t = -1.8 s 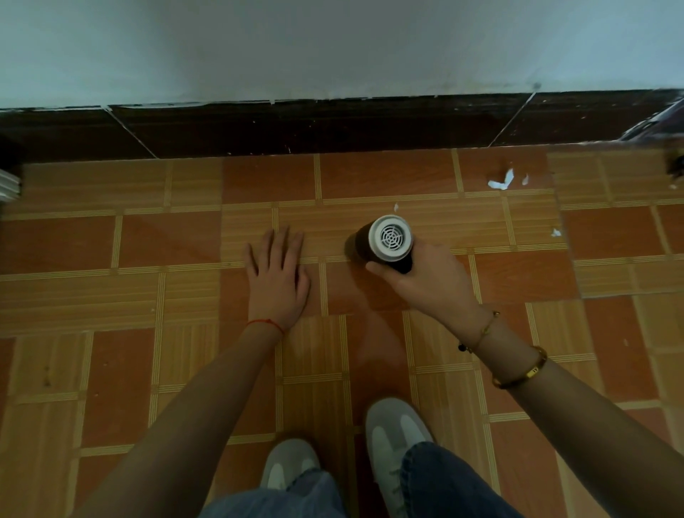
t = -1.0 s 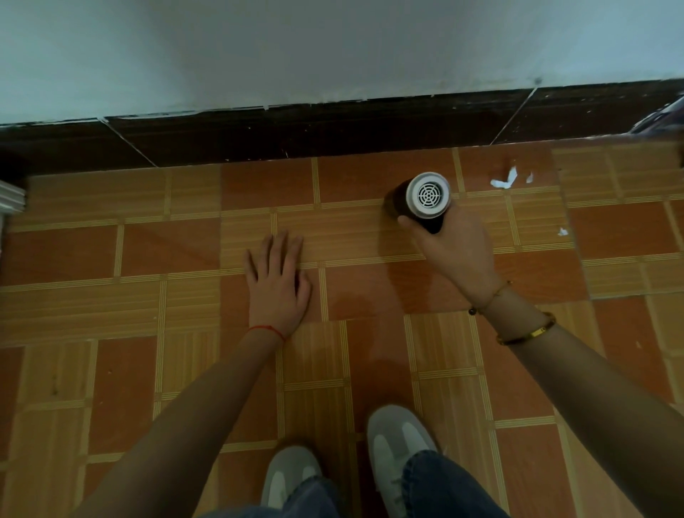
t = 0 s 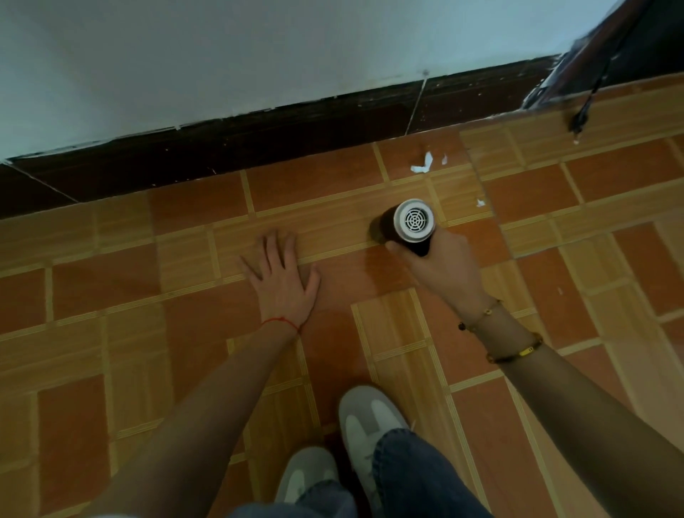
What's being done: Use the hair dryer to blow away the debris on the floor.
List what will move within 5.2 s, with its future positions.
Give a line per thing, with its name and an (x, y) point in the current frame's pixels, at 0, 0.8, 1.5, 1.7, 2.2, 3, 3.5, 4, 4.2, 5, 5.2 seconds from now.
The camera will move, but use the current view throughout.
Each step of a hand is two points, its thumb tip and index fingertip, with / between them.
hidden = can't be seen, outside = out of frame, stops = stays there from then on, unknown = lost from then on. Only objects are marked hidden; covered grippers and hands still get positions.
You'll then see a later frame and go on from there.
black handheld hair dryer: (408, 224) (394, 233) (372, 225) (366, 225) (361, 222) (381, 220) (395, 225) (408, 188) (404, 171) (395, 136) (400, 147)
left hand: (312, 265)/(290, 237) (313, 264)/(290, 236) (314, 265)/(290, 235) (313, 265)/(291, 235) (314, 265)/(291, 235) (313, 265)/(291, 235) (314, 265)/(291, 235) (330, 241)/(312, 216) (345, 222)/(329, 197) (351, 211)/(332, 187) (352, 212)/(333, 189)
right hand: (387, 242)/(406, 227) (374, 251)/(392, 239) (354, 243)/(373, 220) (350, 242)/(367, 221) (342, 242)/(361, 221) (362, 238)/(381, 217) (375, 243)/(393, 222) (388, 202)/(408, 189) (384, 186)/(402, 173) (376, 151)/(394, 136) (381, 163)/(396, 149)

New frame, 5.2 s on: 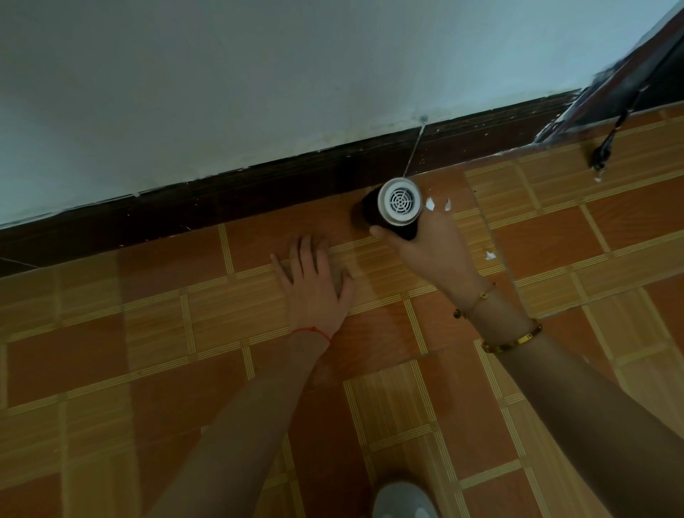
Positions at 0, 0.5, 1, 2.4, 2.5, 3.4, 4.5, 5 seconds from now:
black handheld hair dryer: (394, 205) (461, 211) (433, 230) (467, 218) (473, 214) (420, 249) (518, 255) (547, 269)
large white paper scrap: (430, 204) hidden hidden (411, 234) (410, 227) (367, 248) (453, 245) (470, 262)
left hand: (343, 270)/(322, 242) (343, 270)/(323, 243) (343, 270)/(322, 243) (343, 271)/(322, 242) (343, 271)/(322, 242) (348, 270)/(322, 240) (348, 273)/(329, 244) (394, 289)/(380, 254)
right hand: (373, 226)/(391, 205) (434, 224)/(458, 218) (414, 249)/(431, 227) (444, 233)/(466, 222) (447, 228)/(469, 221) (404, 271)/(422, 239) (490, 267)/(516, 258) (519, 275)/(542, 282)

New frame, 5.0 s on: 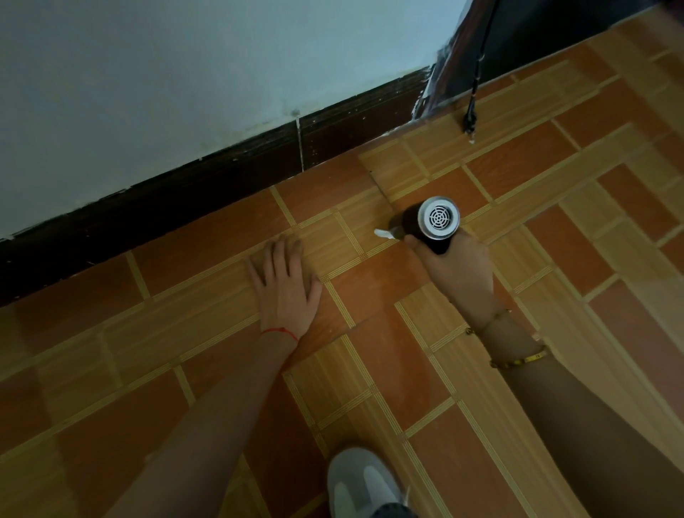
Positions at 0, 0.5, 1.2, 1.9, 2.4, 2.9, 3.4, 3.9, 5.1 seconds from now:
black handheld hair dryer: (431, 222) (407, 231) (378, 243) (385, 236) (382, 224) (377, 214) (407, 221) (429, 258) (493, 290)
large white paper scrap: (384, 234) (357, 233) (345, 226) hidden hidden hidden hidden hidden hidden
left hand: (314, 273)/(296, 245) (314, 274)/(296, 244) (313, 273)/(295, 245) (313, 274)/(295, 245) (313, 274)/(295, 245) (313, 273)/(294, 245) (314, 273)/(295, 245) (314, 275)/(297, 245) (385, 274)/(375, 244)
right hand: (408, 233)/(433, 235) (390, 248)/(414, 240) (381, 265)/(390, 226) (368, 254)/(388, 232) (363, 243)/(385, 231) (357, 233)/(381, 228) (384, 237)/(409, 237) (409, 273)/(431, 269) (473, 299)/(494, 304)

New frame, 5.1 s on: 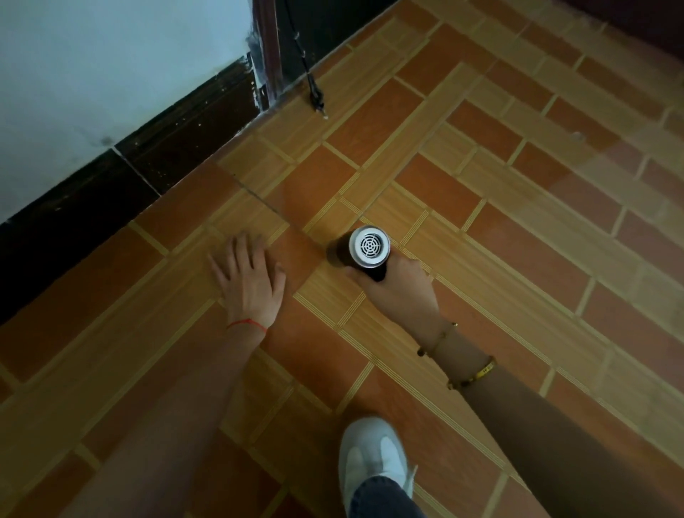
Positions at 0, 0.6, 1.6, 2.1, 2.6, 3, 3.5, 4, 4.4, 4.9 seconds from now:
black handheld hair dryer: (363, 250) (310, 186) (251, 118) (233, 144) (211, 165) (182, 175) (191, 234) (160, 309) (131, 305) (49, 291)
left hand: (276, 267)/(258, 242) (256, 237)/(238, 213) (256, 238)/(236, 213) (255, 237)/(239, 212) (208, 270)/(184, 245) (181, 285)/(156, 263) (170, 292)/(146, 270) (121, 353)/(99, 334) (73, 413)/(37, 398) (48, 447)/(2, 436)
right hand: (345, 265)/(372, 262) (294, 202)/(319, 200) (234, 133)/(260, 130) (220, 161)/(234, 142) (200, 184)/(220, 164) (168, 199)/(185, 169) (185, 259)/(200, 234) (152, 341)/(157, 298) (120, 339)/(136, 296) (38, 324)/(59, 275)

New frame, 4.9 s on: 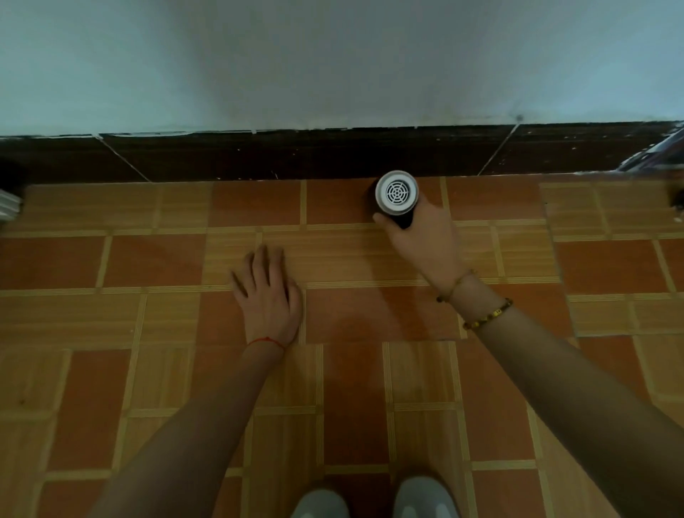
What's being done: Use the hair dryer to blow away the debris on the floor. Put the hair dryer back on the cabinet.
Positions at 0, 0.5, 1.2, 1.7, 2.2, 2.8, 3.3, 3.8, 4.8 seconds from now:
black handheld hair dryer: (394, 197) (335, 190) (357, 194) (277, 235) (250, 205) (157, 228) (95, 234) (147, 234) (276, 257)
left hand: (290, 281)/(276, 250) (290, 280)/(276, 250) (293, 279)/(276, 251) (238, 302)/(218, 275) (183, 327)/(159, 306) (162, 336)/(137, 317) (160, 336)/(135, 316) (154, 335)/(139, 317) (199, 262)/(226, 269)
right hand: (375, 213)/(402, 190) (318, 207)/(340, 184) (339, 212)/(363, 193) (264, 262)/(276, 235) (233, 226)/(256, 198) (144, 254)/(161, 222) (87, 263)/(112, 239) (137, 265)/(159, 239) (263, 257)/(273, 281)

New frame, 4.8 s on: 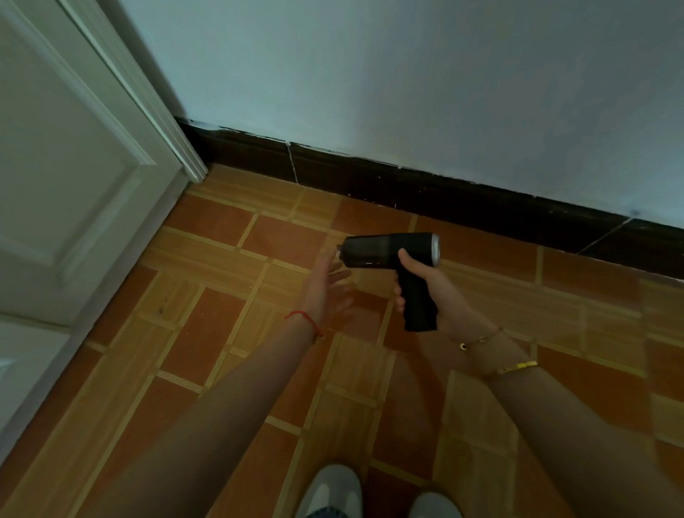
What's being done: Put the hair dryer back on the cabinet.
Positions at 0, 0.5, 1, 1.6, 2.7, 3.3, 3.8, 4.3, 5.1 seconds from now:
black handheld hair dryer: (401, 262) (422, 286) (416, 285) (430, 228) hidden hidden hidden hidden hidden
left hand: (337, 249)/(346, 263) (374, 270)/(375, 271) (372, 267)/(371, 268) (372, 207)/(369, 210) unknown
right hand: (392, 258)/(391, 280) (425, 285)/(416, 311) (419, 285)/(405, 306) (435, 224)/(417, 257) unknown

